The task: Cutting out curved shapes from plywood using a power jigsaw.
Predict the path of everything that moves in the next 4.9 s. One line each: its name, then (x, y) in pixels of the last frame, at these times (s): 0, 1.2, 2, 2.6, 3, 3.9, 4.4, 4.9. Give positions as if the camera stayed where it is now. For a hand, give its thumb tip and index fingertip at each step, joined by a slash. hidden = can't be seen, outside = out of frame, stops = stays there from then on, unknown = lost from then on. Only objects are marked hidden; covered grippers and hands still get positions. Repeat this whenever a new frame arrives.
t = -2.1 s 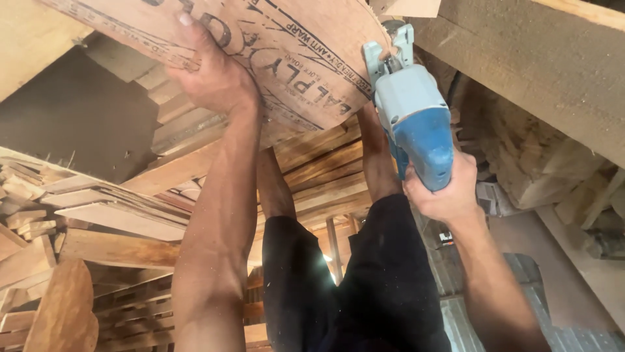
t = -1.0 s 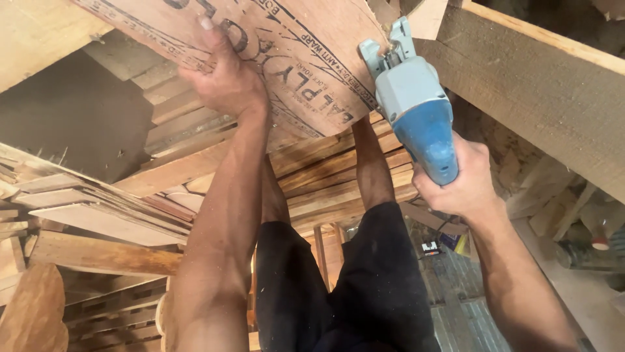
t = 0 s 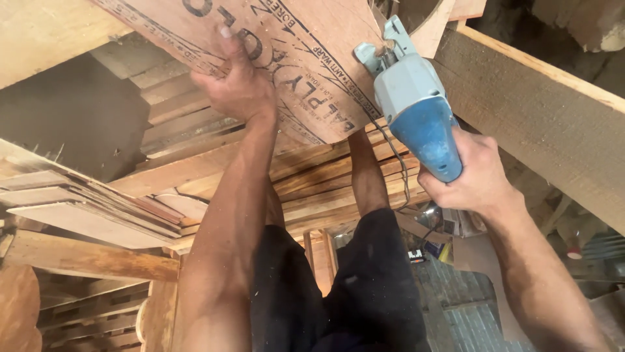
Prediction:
blue and grey power jigsaw: (416, 108) (409, 84) (407, 63) (394, 101) (355, 157) (358, 138) (356, 132) (344, 131)
printed plywood panel: (281, 47) (273, 34) (267, 28) (289, 37) (297, 69) (294, 61) (294, 56) (293, 39)
left hand: (228, 28)/(206, 50) (234, 25)/(213, 53) (238, 23)/(218, 51) (256, 23)/(224, 38) (273, 37)/(226, 40) (271, 39)/(222, 33) stops
right hand: (429, 168)/(435, 152) (426, 157)/(435, 131) (432, 141)/(440, 105) (401, 169)/(408, 151) (348, 198)/(350, 190) (356, 189)/(363, 174) (355, 186)/(362, 167) (328, 171)/(331, 162)

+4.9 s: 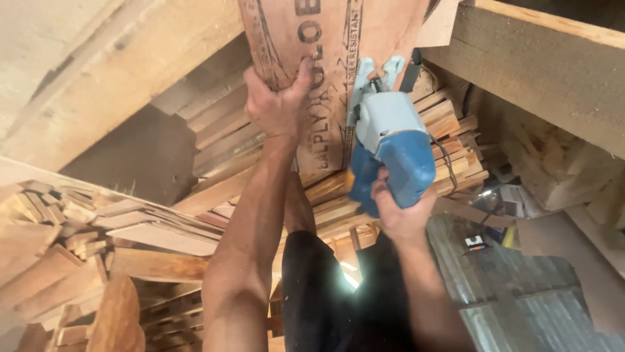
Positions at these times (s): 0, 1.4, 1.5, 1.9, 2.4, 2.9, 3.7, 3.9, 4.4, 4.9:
blue and grey power jigsaw: (391, 140) (400, 106) (402, 102) (417, 86) (451, 61) (433, 70) (455, 50) (461, 38) (468, 7) outside
printed plywood panel: (327, 59) (325, 15) (324, 13) (323, 3) (335, 1) outside (337, 0) outside outside (342, 3)
left hand: (307, 60)/(263, 66) (302, 70)/(261, 70) (302, 69)/(261, 69) (303, 69)/(264, 69) (309, 65)/(267, 64) (312, 61)/(272, 66) (312, 66)/(272, 71) (314, 65)/(272, 70) (317, 63)/(277, 70) (321, 63)/(281, 72)
right hand: (379, 181)/(382, 172) (391, 150)/(398, 138) (394, 147)/(401, 133) (407, 136)/(414, 121) (442, 116)/(449, 96) (428, 127)/(433, 111) (451, 108)/(457, 84) (457, 100)/(461, 76) (471, 76)/(476, 57) (484, 47)/(489, 30)

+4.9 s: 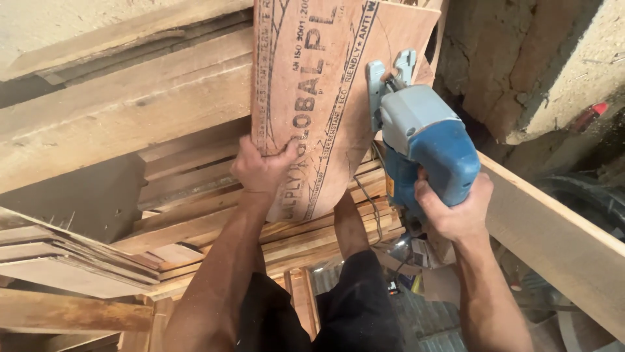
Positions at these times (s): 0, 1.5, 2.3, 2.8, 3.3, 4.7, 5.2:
blue and grey power jigsaw: (422, 135) (425, 89) (427, 71) (446, 63) (167, 148) (304, 169) (290, 146)
printed plywood panel: (322, 103) (325, 103) (327, 102) (335, 100) (159, 222) (169, 177) (186, 170)
left hand: (294, 140)/(258, 138) (298, 139)/(262, 142) (303, 138)/(266, 143) (310, 133)/(273, 136) (410, 131)/(375, 128) (91, 191)/(110, 172) (114, 186)/(129, 173)
right hand: (421, 183)/(424, 172) (437, 146)/(444, 132) (443, 132)/(447, 112) (459, 133)/(466, 112) (193, 237)/(213, 184) (323, 199)/(319, 170) (304, 168)/(305, 144)

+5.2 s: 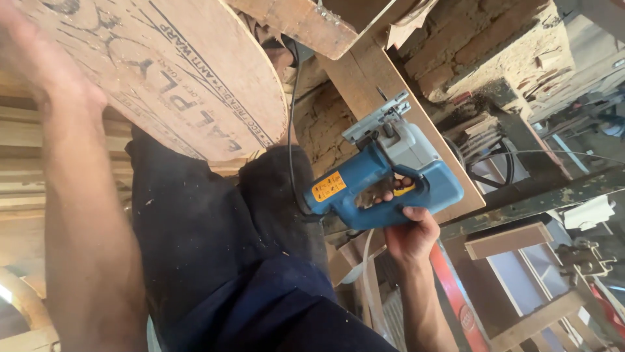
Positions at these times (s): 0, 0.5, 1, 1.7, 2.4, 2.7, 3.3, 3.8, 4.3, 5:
blue and grey power jigsaw: (389, 170) (374, 162) (399, 234) (399, 233) (391, 201) (395, 200) (398, 193) (395, 189) (379, 187) (370, 184)
printed plywood panel: (166, 64) (141, 57) (209, 64) outside hidden hidden hidden hidden hidden hidden
left hand: outside (101, 29)/(140, 30) (131, 70)/(161, 68) (359, 207)/(355, 202) (385, 218)/(388, 226) (388, 217)/(393, 219) (391, 213)/(395, 212) (388, 214)/(395, 210) (371, 210)/(378, 209) (363, 205)/(369, 205)
right hand: (409, 211)/(406, 180) (395, 208)/(391, 176) (363, 203)/(362, 166) (403, 282)/(406, 247) (391, 241)/(400, 224) (394, 238)/(403, 225) (396, 235)/(405, 218) (395, 233)/(403, 217) (379, 231)/(386, 212) (368, 230)/(370, 215)

